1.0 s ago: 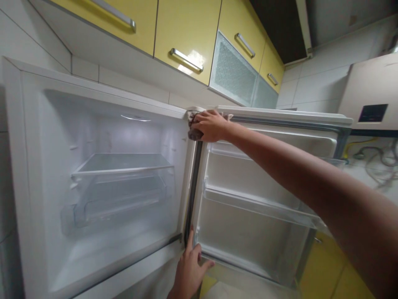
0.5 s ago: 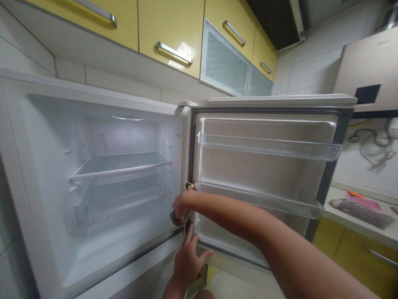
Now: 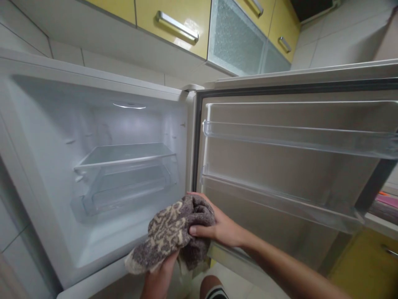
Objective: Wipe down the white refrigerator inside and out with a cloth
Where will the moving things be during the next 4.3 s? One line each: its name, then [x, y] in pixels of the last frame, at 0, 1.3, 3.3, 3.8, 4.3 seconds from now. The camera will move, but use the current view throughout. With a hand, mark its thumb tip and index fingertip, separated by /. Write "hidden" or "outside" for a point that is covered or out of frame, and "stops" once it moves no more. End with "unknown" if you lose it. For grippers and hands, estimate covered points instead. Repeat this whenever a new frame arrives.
grey-brown patterned cloth: [176, 233] [191, 276] [155, 289] [172, 287] [180, 291]
left hand: [179, 239]/[173, 228] [188, 246]/[178, 231] [112, 291]/[106, 264] [130, 288]/[127, 279] [138, 298]/[141, 282]
right hand: [192, 233]/[188, 195] [192, 220]/[183, 230] [193, 257]/[185, 244] [209, 228]/[206, 215] [229, 255]/[205, 244]

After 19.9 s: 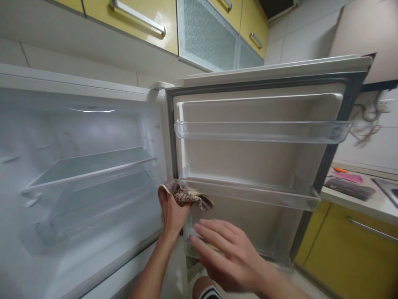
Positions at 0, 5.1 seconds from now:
grey-brown patterned cloth: [184, 196] [363, 204]
white refrigerator door with clear shelves: [252, 170] [236, 170]
left hand: [191, 194]/[181, 181] [252, 267]/[245, 264]
right hand: [211, 253]/[199, 240] [330, 197]/[330, 189]

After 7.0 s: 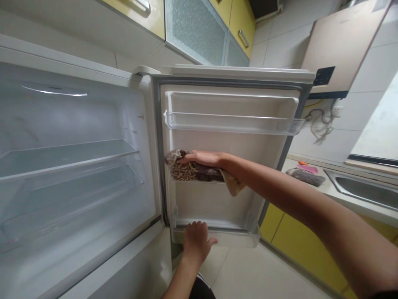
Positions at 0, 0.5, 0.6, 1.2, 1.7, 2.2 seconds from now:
grey-brown patterned cloth: [200, 171] [245, 174] [245, 174] [245, 173] [239, 236] hidden
white refrigerator door with clear shelves: [223, 162] [224, 161] [225, 161] [222, 162] [226, 161] [235, 165]
left hand: [213, 238]/[205, 231] [214, 239]/[206, 231] [214, 239]/[206, 230] [214, 239]/[204, 231] [200, 245]/[197, 237] [192, 245]/[181, 220]
right hand: [178, 163]/[177, 171] [232, 165]/[241, 169] unknown

